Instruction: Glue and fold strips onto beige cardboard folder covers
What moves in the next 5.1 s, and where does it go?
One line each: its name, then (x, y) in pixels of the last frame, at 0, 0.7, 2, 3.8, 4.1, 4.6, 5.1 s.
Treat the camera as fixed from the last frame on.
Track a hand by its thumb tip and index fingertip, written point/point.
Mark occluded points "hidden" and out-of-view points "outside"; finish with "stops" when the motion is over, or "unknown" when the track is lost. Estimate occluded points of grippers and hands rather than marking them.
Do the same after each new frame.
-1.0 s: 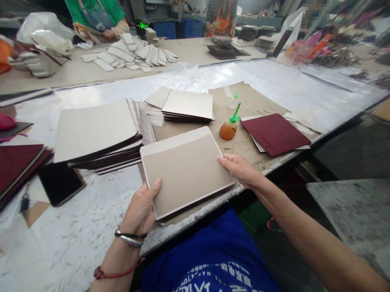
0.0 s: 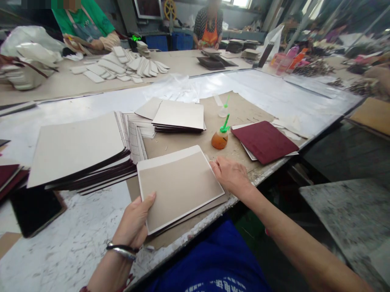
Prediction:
amber glue bottle with green nozzle: (220, 139) (220, 139) (220, 138) hidden (205, 237) (220, 222) (219, 232)
right hand: (212, 163)/(215, 167) (172, 195)/(171, 172) (220, 142)/(233, 132) (260, 269)/(207, 185) (201, 263)/(210, 211) (213, 238)/(215, 205) (214, 254)/(217, 215)

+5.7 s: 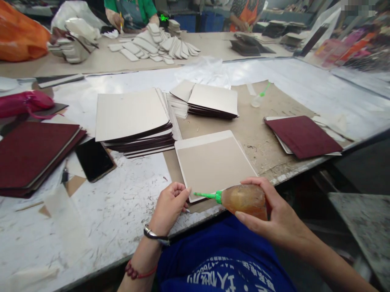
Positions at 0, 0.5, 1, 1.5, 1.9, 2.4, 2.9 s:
beige folder cover with white border: (214, 165) (213, 163) (215, 164) (216, 163) (216, 163) (220, 163) (225, 164)
amber glue bottle with green nozzle: (243, 201) (240, 198) (245, 199) (264, 195) (253, 197) (290, 192) (324, 186)
right hand: (238, 214)/(243, 185) (237, 209)/(242, 184) (240, 210)/(244, 185) (255, 206)/(260, 183) (245, 209)/(248, 185) (278, 201)/(283, 181) (305, 193)/(313, 177)

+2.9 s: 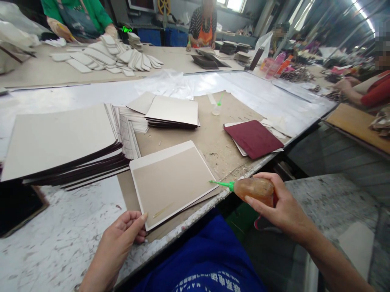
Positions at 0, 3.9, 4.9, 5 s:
amber glue bottle with green nozzle: (253, 191) (214, 138) stops
translucent white strip: hidden (107, 117) (186, 226) (183, 213)
left hand: (151, 213)/(145, 221) (69, 218)/(79, 210) (154, 237)/(154, 251) (149, 228)/(151, 240)
right hand: (248, 197)/(254, 179) (91, 114)/(104, 119) (210, 216)/(219, 219) (211, 194)/(219, 200)

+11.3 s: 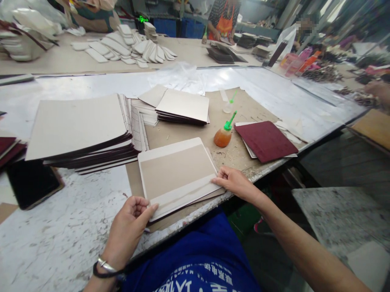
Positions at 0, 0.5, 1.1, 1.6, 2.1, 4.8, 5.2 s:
beige folder cover with white border: (179, 176) (178, 176) (179, 176) (181, 174) (182, 175) (266, 141) (266, 141)
translucent white strip: (185, 196) (185, 196) (185, 195) (186, 193) (187, 195) (278, 152) (278, 152)
left hand: (160, 203)/(148, 205) (159, 203)/(147, 206) (160, 203)/(148, 205) (158, 202)/(148, 206) (151, 198)/(147, 202) (173, 210)/(167, 192) (172, 207)/(171, 190)
right hand: (213, 180)/(222, 182) (213, 180)/(222, 181) (213, 180)/(223, 181) (216, 173)/(224, 180) (219, 171)/(217, 173) (295, 157)/(291, 158) (228, 138)/(235, 128)

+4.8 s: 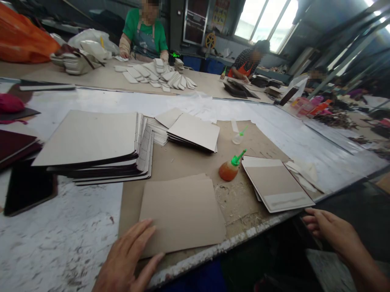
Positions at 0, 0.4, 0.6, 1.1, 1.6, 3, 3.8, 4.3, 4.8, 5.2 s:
amber glue bottle with green nozzle: (229, 170) (229, 170) (229, 170) (201, 221) (181, 253) (179, 198) (184, 216) (188, 251) (214, 253) (250, 255)
left hand: (158, 257)/(157, 230) (158, 249)/(162, 227) (157, 247)/(162, 228) (177, 271)/(173, 223) (161, 256)/(178, 234) (131, 261)/(138, 243) (129, 262)/(135, 246) (131, 263)/(136, 248) (134, 261)/(137, 248) (136, 263)/(139, 248)
right hand: (310, 212)/(305, 212) (234, 174)/(243, 163) (221, 171)/(232, 160) (192, 235)/(195, 200) (175, 266)/(194, 230) (171, 205)/(176, 188) (176, 226)/(177, 205) (179, 267)/(178, 238) (205, 269)/(206, 240) (241, 268)/(243, 239)

